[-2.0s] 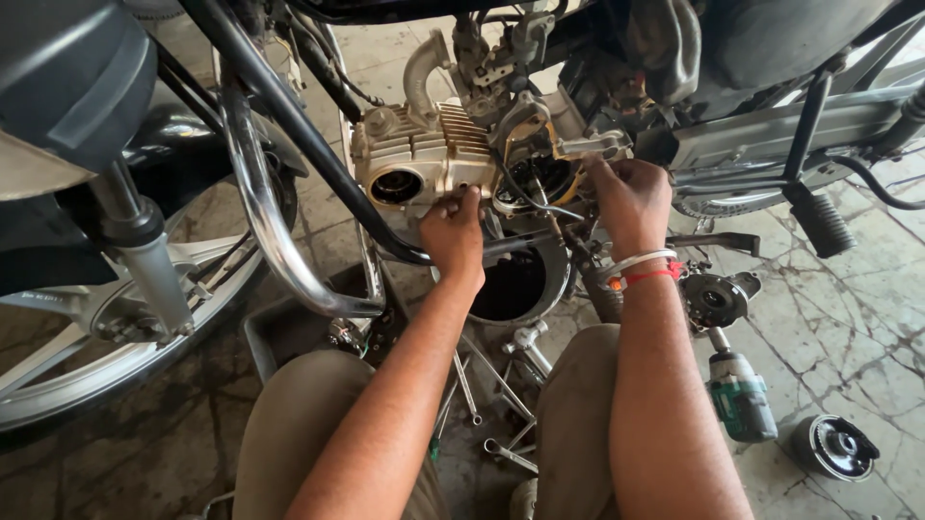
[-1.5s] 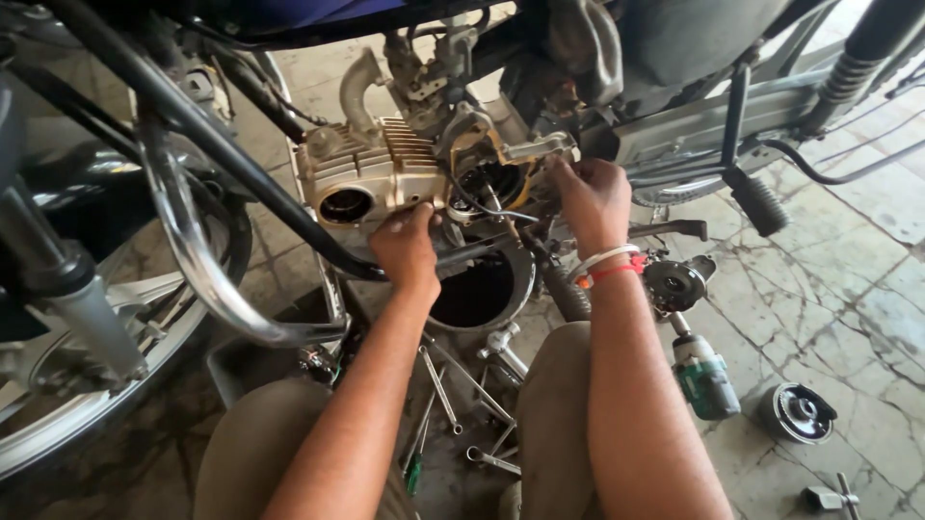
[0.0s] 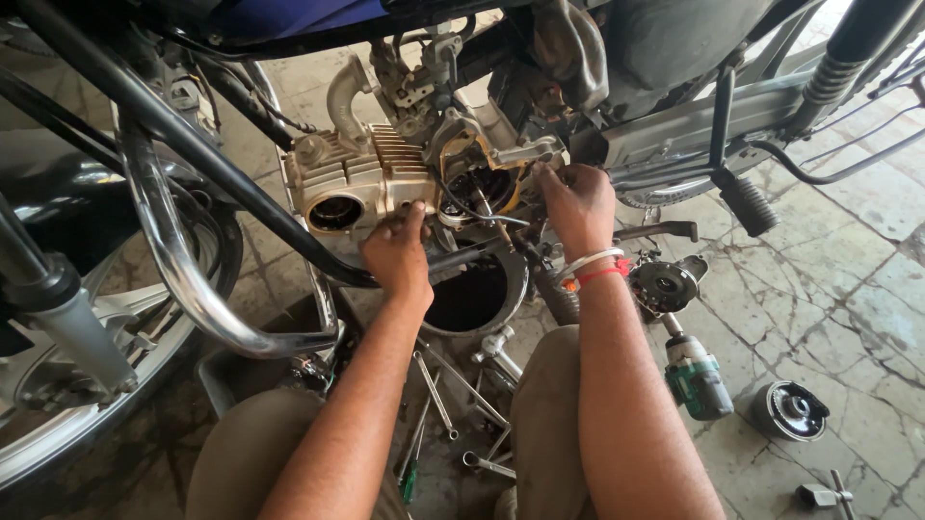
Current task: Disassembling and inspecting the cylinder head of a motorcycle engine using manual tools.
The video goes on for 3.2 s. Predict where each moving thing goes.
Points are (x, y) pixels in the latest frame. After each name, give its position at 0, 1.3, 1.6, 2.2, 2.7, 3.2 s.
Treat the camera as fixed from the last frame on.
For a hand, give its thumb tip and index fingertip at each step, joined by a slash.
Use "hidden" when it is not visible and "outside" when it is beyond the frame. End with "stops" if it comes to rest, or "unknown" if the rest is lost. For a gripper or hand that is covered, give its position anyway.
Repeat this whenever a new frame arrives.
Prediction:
left hand: (422, 207)/(420, 211) (415, 216)/(416, 220) (412, 211)/(415, 221) (357, 385)/(357, 394) (184, 395)/(198, 407) (232, 309)/(246, 321)
right hand: (540, 165)/(554, 180) (539, 165)/(550, 183) (539, 167)/(552, 187) (543, 169)/(555, 166) (522, 174)/(531, 171) (448, 250)/(450, 276)

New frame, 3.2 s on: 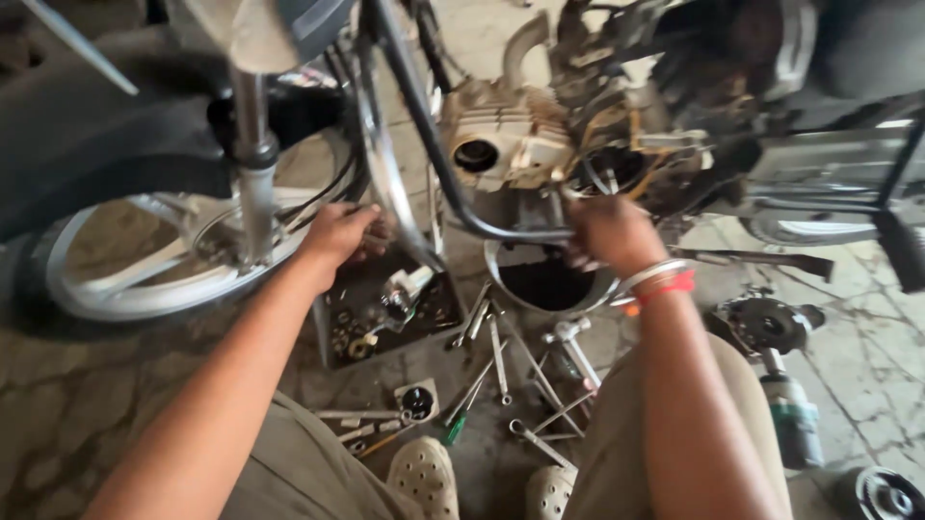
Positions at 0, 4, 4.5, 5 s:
screwdriver with yellow shaft and green handle: (380, 443) (370, 465) (422, 464) (535, 463)
left hand: (374, 212)/(381, 225) (343, 496)/(343, 496) unknown

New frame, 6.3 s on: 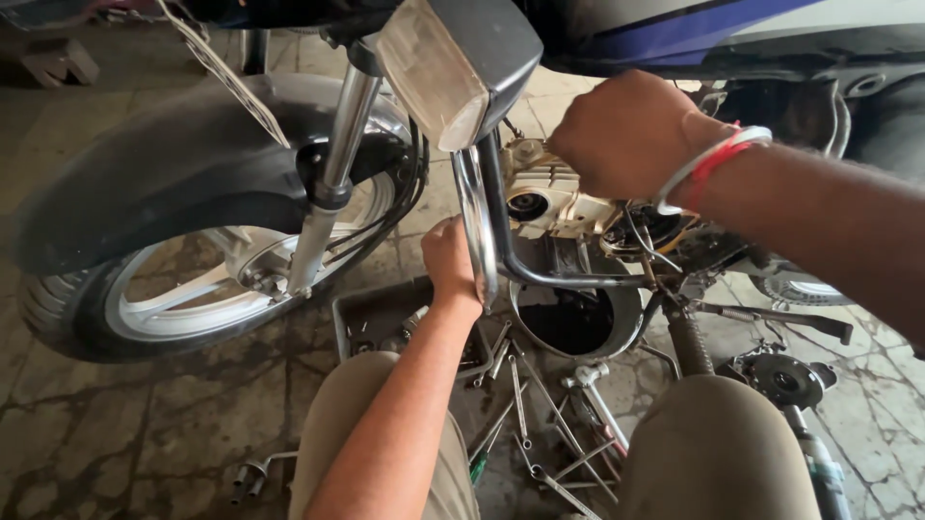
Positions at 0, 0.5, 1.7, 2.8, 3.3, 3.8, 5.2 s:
cylinder head with intake pipe: (539, 188) (539, 188) (554, 173) (552, 173) (551, 174) (557, 170) (550, 176)
screwdriver with yellow shaft and green handle: hidden hidden (624, 262) (626, 268) (622, 270) (628, 269) (621, 228)
left hand: (467, 208)/(478, 231) (470, 211)/(483, 228) (522, 137)/(521, 160) (520, 139)/(508, 144) (516, 133)/(505, 149) (482, 167)/(482, 187) (507, 149)/(513, 167)
right hand: (587, 171)/(569, 153) (582, 204)/(582, 188) (641, 306)/(656, 273) (642, 309)/(653, 279) (637, 312)/(649, 282) (646, 313)/(657, 284) (635, 260)/(624, 245)

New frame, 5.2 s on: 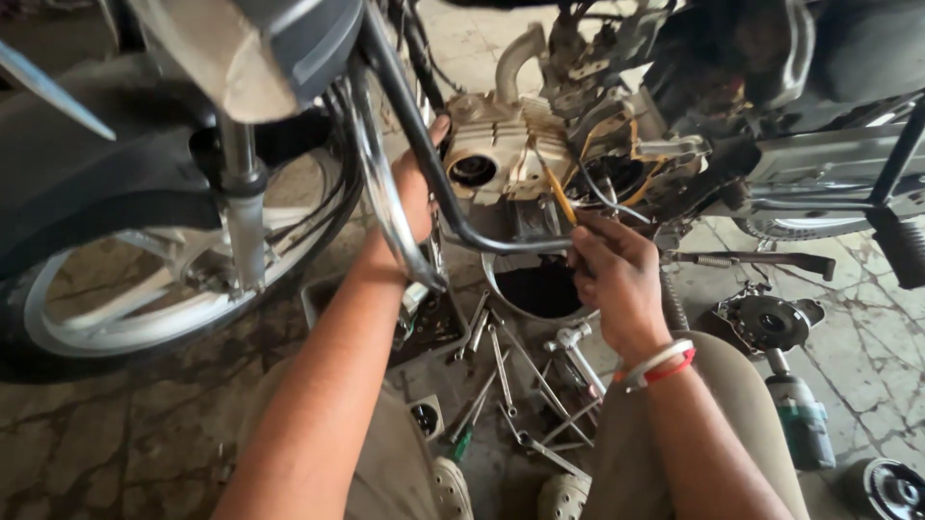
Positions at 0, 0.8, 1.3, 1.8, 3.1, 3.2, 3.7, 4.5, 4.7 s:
screwdriver with yellow shaft and green handle: (561, 198) hidden hidden hidden (539, 184) (535, 183) (540, 180) (520, 186) (528, 186)
left hand: (434, 123)/(447, 142) (245, 388)/(245, 394) (227, 386)/(221, 381) (309, 308)/(310, 307) (470, 114)/(472, 130) (476, 115)/(479, 128) (470, 116)/(475, 130) (465, 111)/(473, 121) (462, 107)/(469, 117)

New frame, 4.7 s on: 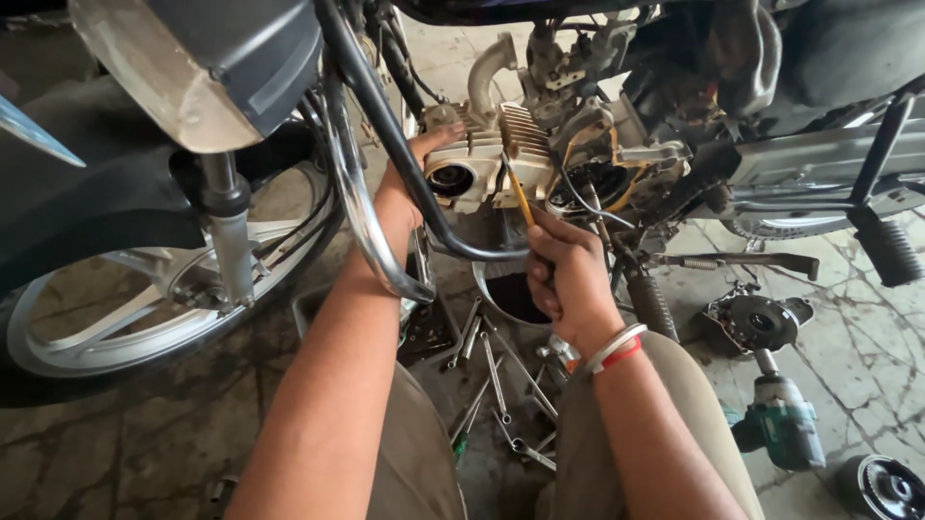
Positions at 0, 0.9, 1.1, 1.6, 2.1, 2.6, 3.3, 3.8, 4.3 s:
cylinder head with intake pipe: (464, 157) (469, 152) (475, 156) (475, 155) (457, 159) (418, 157) (407, 159) (392, 158) (390, 161)
screwdriver with yellow shaft and green handle: (522, 202) (532, 222) (527, 214) (513, 204) (491, 201) (456, 206) (450, 218) (440, 214) (440, 212)
left hand: (454, 126)/(462, 134) (467, 123)/(445, 140) (469, 122)/(472, 129) (465, 124)/(471, 132) (437, 125)/(446, 129) (388, 130)/(402, 127) (372, 143)/(389, 143) (344, 153)/(363, 157) (349, 151)/(364, 154)
right hand: (533, 231)/(519, 206) (548, 250)/(536, 225) (536, 239)/(522, 216) (519, 225)/(514, 203) (475, 225)/(466, 214) (458, 229)/(454, 204) (453, 240)/(442, 215) (448, 237)/(433, 215) (445, 237)/(433, 212)

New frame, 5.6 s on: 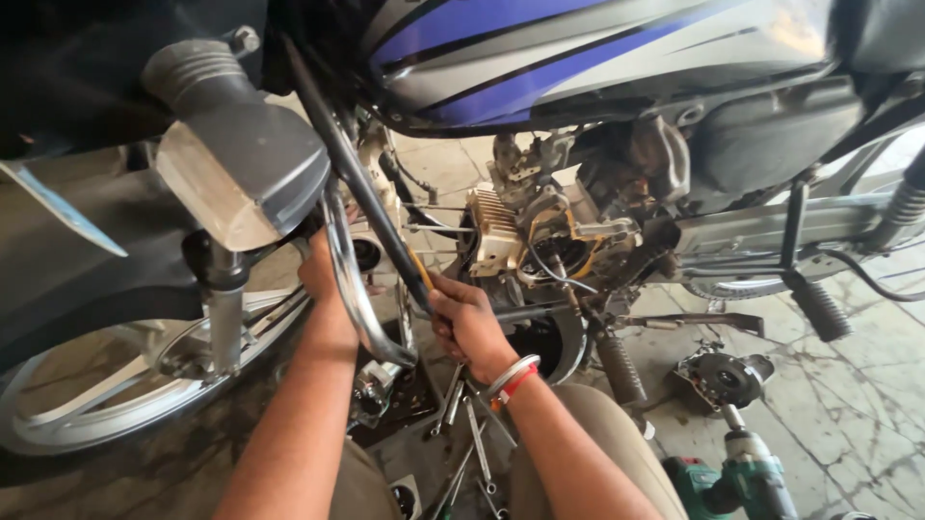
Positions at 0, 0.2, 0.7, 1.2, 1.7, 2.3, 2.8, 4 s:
cylinder head with intake pipe: (370, 224) (375, 227) (385, 298) (345, 364) (322, 451) (324, 456) (211, 437) outside
screwdriver with yellow shaft and green handle: (422, 272) (432, 275) (463, 287) (502, 296) (530, 398) (434, 455) (415, 414) hidden
left hand: (365, 222)/(370, 233) (355, 233)/(359, 244) (361, 276)/(370, 284) (311, 353)/(328, 360) (231, 494)/(299, 430) (230, 501)/(289, 446) outside/(164, 437) outside
right hand: (432, 294)/(419, 274) (442, 299)/(431, 280) (474, 309)/(463, 289) (516, 322)/(501, 302) (464, 435)/(469, 423) (391, 515)/(394, 490) (363, 487)/(372, 460) (651, 359)/(665, 382)

